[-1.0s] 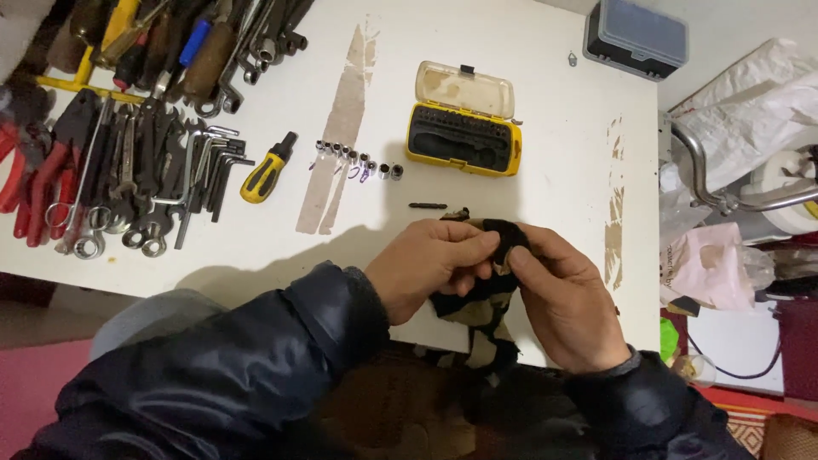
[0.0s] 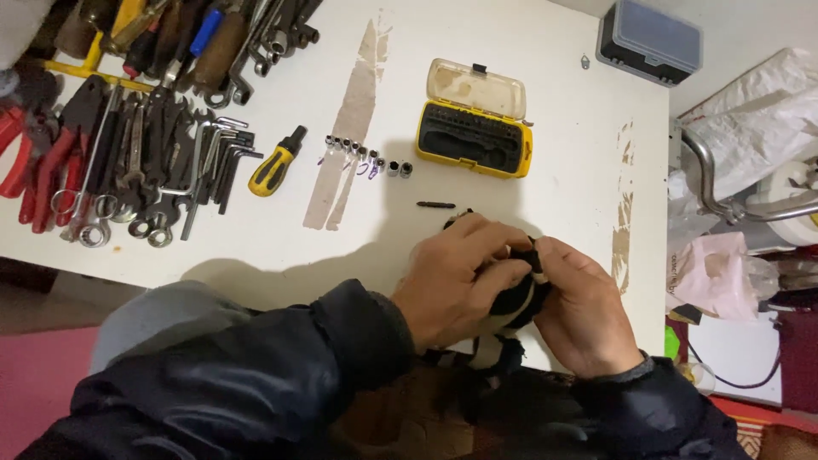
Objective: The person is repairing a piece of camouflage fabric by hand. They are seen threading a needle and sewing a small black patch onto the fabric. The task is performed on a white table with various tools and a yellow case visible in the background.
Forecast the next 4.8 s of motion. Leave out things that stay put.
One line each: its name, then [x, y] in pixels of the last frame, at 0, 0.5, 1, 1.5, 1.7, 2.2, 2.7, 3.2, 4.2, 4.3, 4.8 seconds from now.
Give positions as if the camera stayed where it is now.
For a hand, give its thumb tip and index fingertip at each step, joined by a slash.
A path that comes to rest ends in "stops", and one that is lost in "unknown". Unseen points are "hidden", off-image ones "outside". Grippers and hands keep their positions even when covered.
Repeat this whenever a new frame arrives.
camouflage cloth: [504, 302] [499, 309] [492, 310] [494, 307] [484, 315] [490, 307] [500, 288] [504, 283] [505, 296] [499, 309] [490, 314]
left hand: [525, 256]/[531, 237] [516, 263]/[510, 263] [505, 253]/[498, 274] [502, 253]/[499, 273] [503, 254]/[500, 275] [501, 254]/[493, 277] [496, 249]/[496, 276] [497, 255]/[502, 278] [494, 262]/[486, 277] [494, 260]/[484, 282] [497, 262]/[494, 284]
right hand: [544, 241]/[527, 273] [544, 245]/[527, 265] [520, 270]/[522, 247] [539, 254]/[541, 245] [519, 268]/[513, 254] [515, 266]/[516, 250] [538, 251]/[547, 229] [554, 234]/[554, 222] [523, 247]/[522, 235] [516, 264]/[515, 247] [515, 265]/[510, 245]

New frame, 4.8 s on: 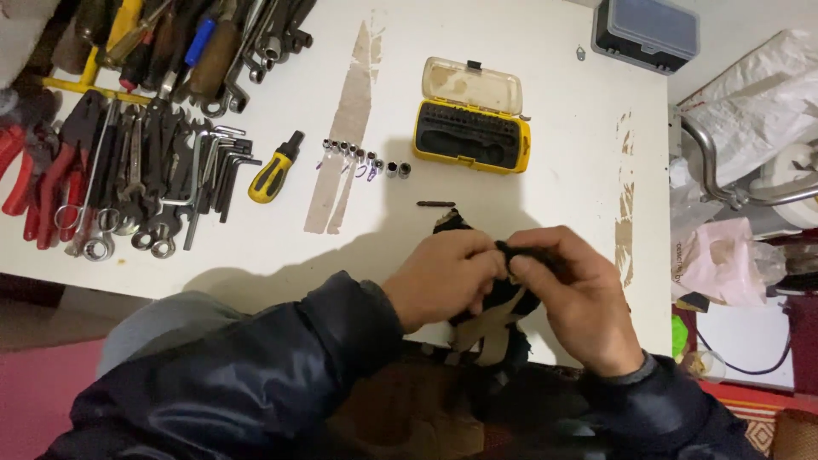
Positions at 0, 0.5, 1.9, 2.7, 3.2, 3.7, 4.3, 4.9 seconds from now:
camouflage cloth: [493, 310] [504, 310] [514, 291] [520, 283] [517, 295] [512, 301] [510, 308] [508, 296]
left hand: [499, 258]/[496, 281] [506, 261]/[511, 272] [499, 241]/[498, 260] [493, 234]/[486, 255] [502, 249]/[491, 270] [502, 270]/[487, 280] [502, 264]/[489, 268] [497, 261]/[488, 277]
right hand: [516, 261]/[511, 241] [524, 253]/[523, 235] [547, 246]/[552, 231] [564, 239]/[567, 217] [527, 271]/[525, 242] [520, 288]/[520, 270] [528, 272]/[526, 244] [522, 265]/[519, 257]

